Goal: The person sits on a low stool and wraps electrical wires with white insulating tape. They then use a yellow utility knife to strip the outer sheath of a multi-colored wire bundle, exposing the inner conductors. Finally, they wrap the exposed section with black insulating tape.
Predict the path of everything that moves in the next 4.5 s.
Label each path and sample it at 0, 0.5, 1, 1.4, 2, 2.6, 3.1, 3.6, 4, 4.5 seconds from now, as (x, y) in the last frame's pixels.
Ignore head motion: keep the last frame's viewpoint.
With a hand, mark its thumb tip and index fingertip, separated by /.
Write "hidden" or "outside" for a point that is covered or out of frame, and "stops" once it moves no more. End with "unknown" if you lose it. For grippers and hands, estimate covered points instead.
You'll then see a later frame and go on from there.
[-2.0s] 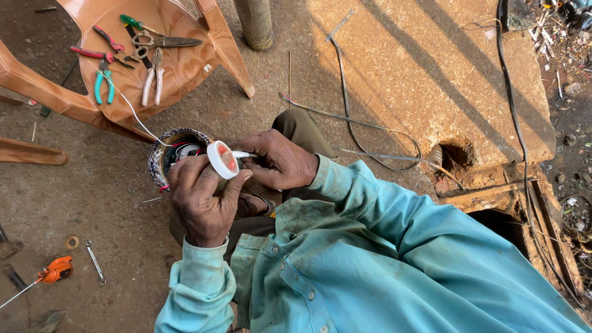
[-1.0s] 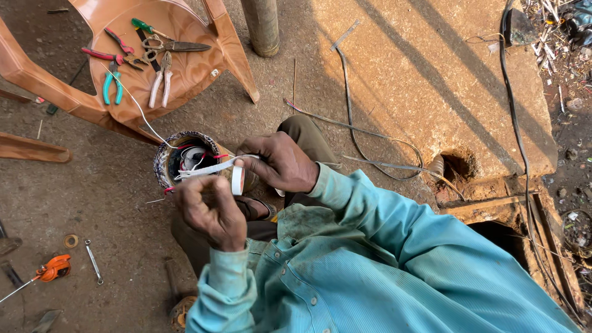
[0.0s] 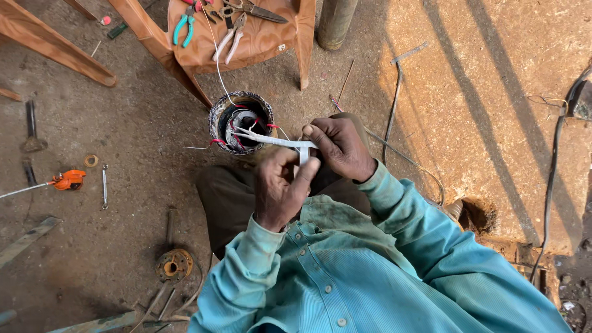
white insulating tape roll: (303, 157) (296, 108) (309, 138) (309, 134) (304, 99) (312, 124) (321, 117) (311, 92) (315, 126) (319, 85)
taped white wire bundle: (282, 142) (311, 132) (279, 125) (320, 125) (324, 124) (340, 120) (331, 113) (333, 118) (321, 105) (330, 110)
left hand: (311, 158)/(301, 157) (310, 116)/(303, 122) (327, 155)/(320, 142) (316, 106)/(308, 117) (323, 109)/(312, 100) (329, 150)/(321, 132) (316, 87)/(303, 95) (330, 105)/(314, 92) (305, 100)/(299, 109) (328, 90)/(317, 99)
right hand: (308, 128)/(313, 142) (305, 140)/(309, 127) (314, 128)/(310, 132) (317, 132)/(317, 117) (323, 130)/(324, 122) (327, 128)/(323, 122) (326, 120)/(331, 110) (329, 125)/(330, 117) (326, 111)/(333, 107) (322, 113)/(326, 105)

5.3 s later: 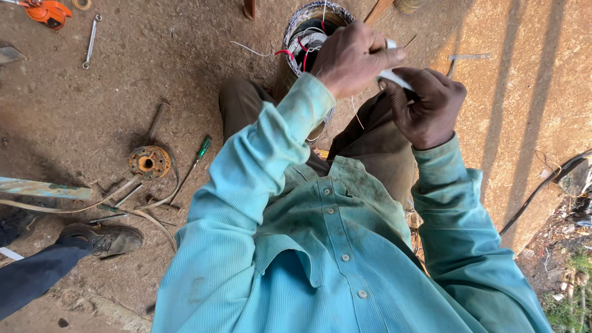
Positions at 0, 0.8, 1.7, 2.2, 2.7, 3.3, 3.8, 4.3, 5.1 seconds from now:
white insulating tape roll: (389, 45) (380, 79) (395, 34) (371, 85) (382, 30) (371, 78) (376, 78) (439, 218) (269, 12)
taped white wire bundle: (394, 79) (396, 74) (394, 69) (370, 58) (388, 71) (367, 58) (368, 59) (356, 60) (333, 178)
left hand: (400, 55)/(382, 57) (387, 43)/(370, 49) (398, 51)/(381, 62) (383, 103)/(368, 94) (390, 52)/(375, 47) (347, 64)/(346, 68) (379, 71)/(386, 75) (451, 210)/(458, 201) outside
right hand: (382, 80)/(392, 71) (383, 77)/(394, 64) (382, 72)/(396, 64) (385, 64)/(386, 65) (378, 73)/(385, 66) (380, 63)/(381, 66) (387, 58)/(384, 62) (374, 85)/(369, 85) (338, 204)/(344, 218)

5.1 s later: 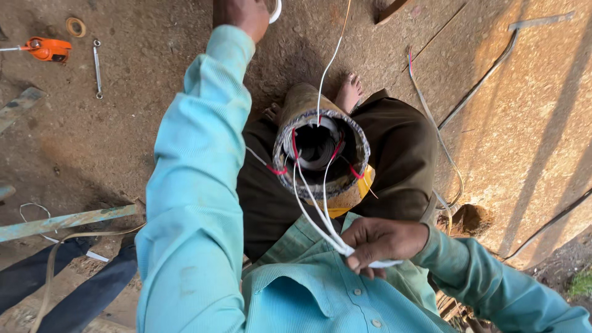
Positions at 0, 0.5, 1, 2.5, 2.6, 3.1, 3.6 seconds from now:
taped white wire bundle: (344, 248) (339, 265) (394, 197) (417, 218) stops
cylindrical motor stator housing: (318, 148) (318, 148) (318, 148) (320, 134) (323, 134) stops
right hand: (351, 264)/(358, 272) (351, 285)/(379, 281) (417, 210)/(414, 199) (360, 112)/(356, 88) (344, 120)/(343, 95) (369, 111)/(368, 100) (365, 109)/(360, 102)

